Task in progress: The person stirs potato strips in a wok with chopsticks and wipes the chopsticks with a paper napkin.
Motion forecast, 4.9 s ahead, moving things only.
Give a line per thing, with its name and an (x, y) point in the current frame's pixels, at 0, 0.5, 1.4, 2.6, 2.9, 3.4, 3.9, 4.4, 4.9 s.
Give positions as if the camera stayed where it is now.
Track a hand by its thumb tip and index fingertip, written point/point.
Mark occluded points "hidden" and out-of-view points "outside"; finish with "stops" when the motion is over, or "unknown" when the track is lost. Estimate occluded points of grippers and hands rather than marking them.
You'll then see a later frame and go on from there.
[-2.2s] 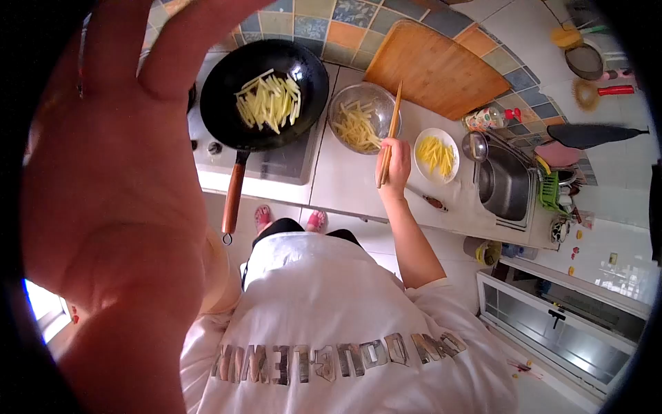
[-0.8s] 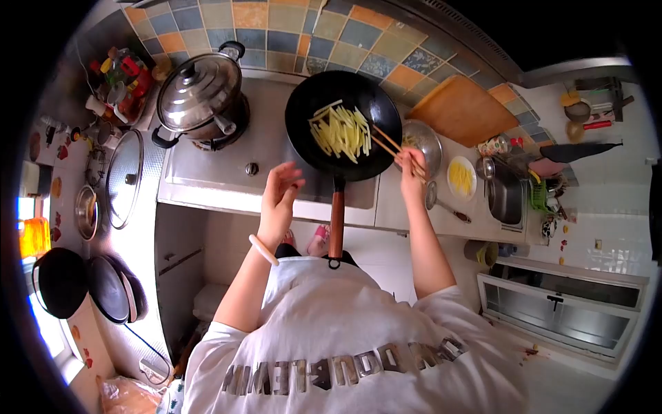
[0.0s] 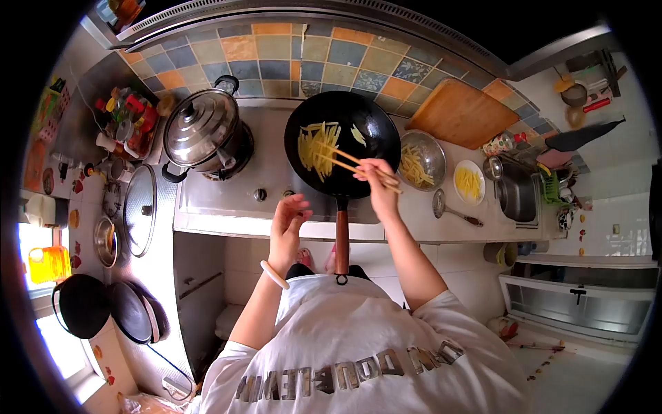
pair of wooden chopsticks: (357, 167) (397, 179) (372, 179) (391, 184) (372, 183) (389, 185) (390, 182) (390, 183) (383, 185)
bunch of pale potato strips: (319, 148) (346, 148) (336, 149) stops
left hand: (301, 217)/(302, 198) (306, 219)/(311, 201) (309, 222)/(316, 205) (311, 222)/(319, 208) (312, 224)/(321, 211) (314, 227)/(322, 212) stops
right hand: (369, 164)/(363, 163) (404, 176)/(398, 172) (377, 180)/(374, 178) (397, 183)/(392, 182) (381, 181)/(377, 181) (393, 182)/(390, 179) (394, 179)/(391, 177) (395, 180)/(391, 177) (392, 180)/(386, 181)

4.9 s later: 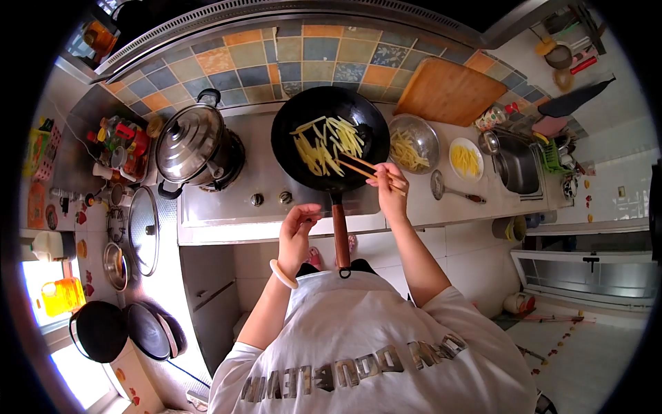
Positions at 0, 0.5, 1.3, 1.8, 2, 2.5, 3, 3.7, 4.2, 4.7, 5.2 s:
pair of wooden chopsticks: (372, 173) (379, 177) (350, 154) (353, 150) (358, 155) (356, 179) (358, 174) (395, 156) (386, 157) (381, 162) (369, 182)
left hand: (311, 223)/(318, 209) (309, 225)/(316, 211) (309, 224)/(316, 209) (305, 206)/(309, 193) (303, 208)/(308, 195) (306, 217)/(311, 203) (311, 216)/(315, 203) (306, 217)/(312, 203) (309, 216)/(315, 202) stops
right hand: (380, 167)/(376, 169) (387, 170)/(382, 172) (359, 150)/(352, 150) (358, 145)/(353, 146) (363, 148)/(358, 149) (364, 170)/(358, 173) (362, 167)/(358, 168) (416, 150)/(406, 152) (391, 151)/(385, 151) (384, 157)/(379, 157) (373, 178)/(369, 178)

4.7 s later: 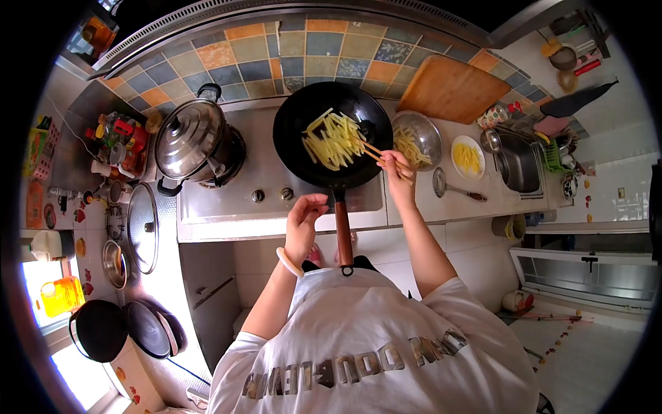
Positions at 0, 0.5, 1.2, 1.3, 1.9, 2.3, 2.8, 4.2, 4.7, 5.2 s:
pair of wooden chopsticks: (385, 159) (372, 180) (361, 173) (363, 175) (340, 141) (355, 149) (348, 138) (359, 140) (405, 167) (403, 187)
left hand: (317, 213)/(324, 199) (314, 216)/(321, 201) (312, 218)/(318, 203) (312, 218)/(319, 203) (308, 222)/(314, 208) (309, 219)/(316, 205) (308, 218)/(313, 205) (304, 217)/(309, 202) (315, 223)/(323, 209) (340, 227)/(349, 215)
right hand: (388, 154)/(383, 155) (377, 176)/(373, 176) (369, 168)/(364, 169) (371, 170)/(368, 171) (342, 134)/(338, 133) (356, 142)/(354, 142) (346, 133)/(345, 135) (360, 132)/(358, 134) (426, 170)/(415, 167) (417, 187)/(412, 187)

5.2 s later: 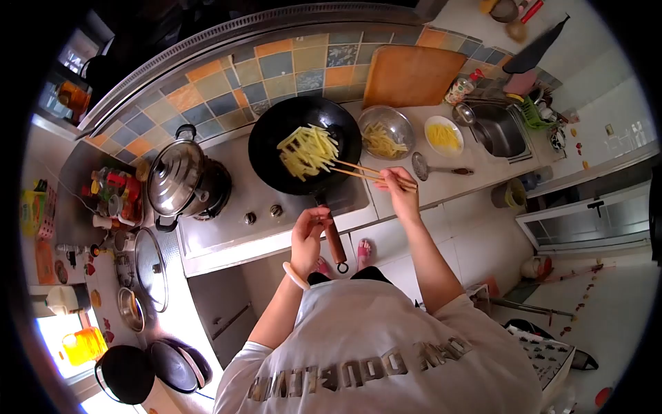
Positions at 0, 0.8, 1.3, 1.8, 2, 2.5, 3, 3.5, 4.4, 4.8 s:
pair of wooden chopsticks: (374, 175) (356, 171) (349, 170) (371, 173) (374, 172) (377, 167) (423, 137) (407, 133) (403, 139) (403, 139)
left hand: (322, 226)/(327, 212) (361, 208)/(363, 193) (349, 209)/(351, 193) (350, 205)/(352, 189) (353, 203)/(356, 187) (349, 204)/(351, 189) (385, 185)/(387, 168) (407, 166)/(401, 150) (374, 192)/(374, 170) (320, 231)/(319, 215)
right hand: (387, 171)/(383, 174) (367, 168)/(358, 168) (356, 168)/(352, 166) (375, 174)/(372, 173) (380, 170)/(376, 170) (389, 161)/(382, 163) (426, 153)/(426, 147) (404, 152)/(404, 146) (380, 174)/(379, 166) (346, 208)/(345, 207)

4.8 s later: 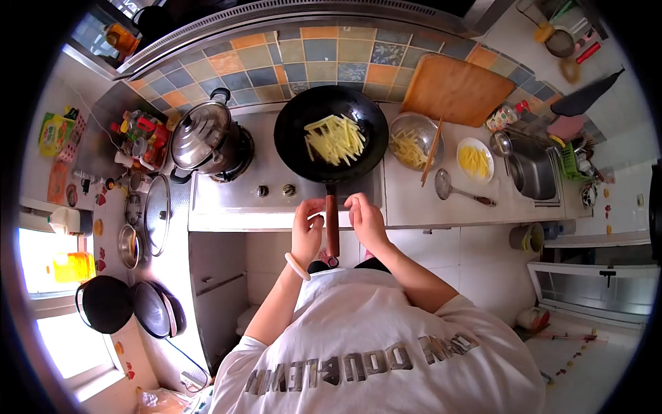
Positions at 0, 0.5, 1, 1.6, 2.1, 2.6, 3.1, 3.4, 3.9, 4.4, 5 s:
black wok with wooden handle: (331, 135) (332, 133) (334, 136) (329, 135) (321, 124) (323, 121) (333, 125) (332, 142) (322, 133) (333, 130) (333, 132)
bunch of pale potato strips: (334, 139) (334, 139) (336, 144) (331, 136) (328, 133) (335, 125) (324, 138) (320, 149) (331, 133) (332, 139) (328, 136)
left hand: (320, 220)/(322, 204) (330, 223)/(336, 220) (344, 222)/(350, 223) (350, 242)/(350, 232) (342, 233)/(341, 224) (340, 240)/(339, 224) (352, 234)/(357, 219) (361, 247)/(361, 238) (345, 251)/(344, 235) (348, 238)/(351, 224) (344, 233)/(348, 220)
right hand: (351, 204)/(350, 203) (324, 228)/(325, 224) (338, 231)/(335, 229) (338, 250)/(336, 241) (329, 239)/(325, 227) (329, 244)/(330, 225) (341, 239)/(344, 227) (350, 258)/(347, 248) (335, 256)/(333, 240) (340, 245)/(338, 231) (335, 239)/(335, 226)

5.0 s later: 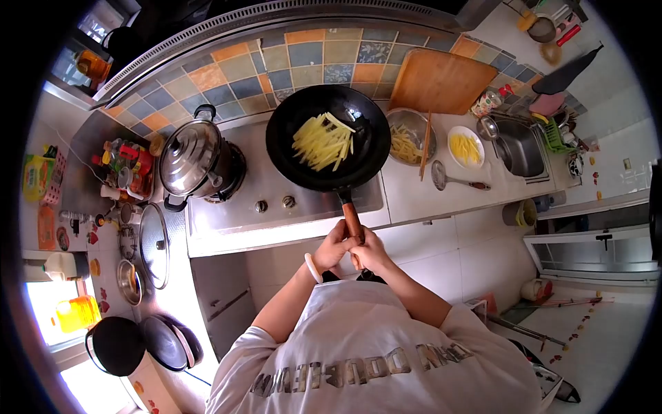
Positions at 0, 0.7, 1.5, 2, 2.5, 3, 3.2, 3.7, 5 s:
pair of wooden chopsticks: (425, 146) (425, 146) (425, 146) (425, 146) (425, 146) (428, 138) (432, 128) (355, 164) (363, 170)
left hand: (358, 240)/(359, 225) (352, 234)/(354, 219) (346, 232)/(349, 221) (334, 218)/(327, 208) (404, 208)/(406, 196) (409, 195)/(410, 187) (416, 183)/(415, 174) (358, 173)/(365, 167) (318, 211)/(321, 196)
right hand: (349, 246)/(347, 234) (343, 241)/(342, 229) (341, 239)/(346, 229) (368, 210)/(372, 211) (423, 177)/(425, 179) (420, 165)/(416, 173) (431, 169)/(427, 177) (389, 209)/(380, 202) (365, 168)/(361, 166)

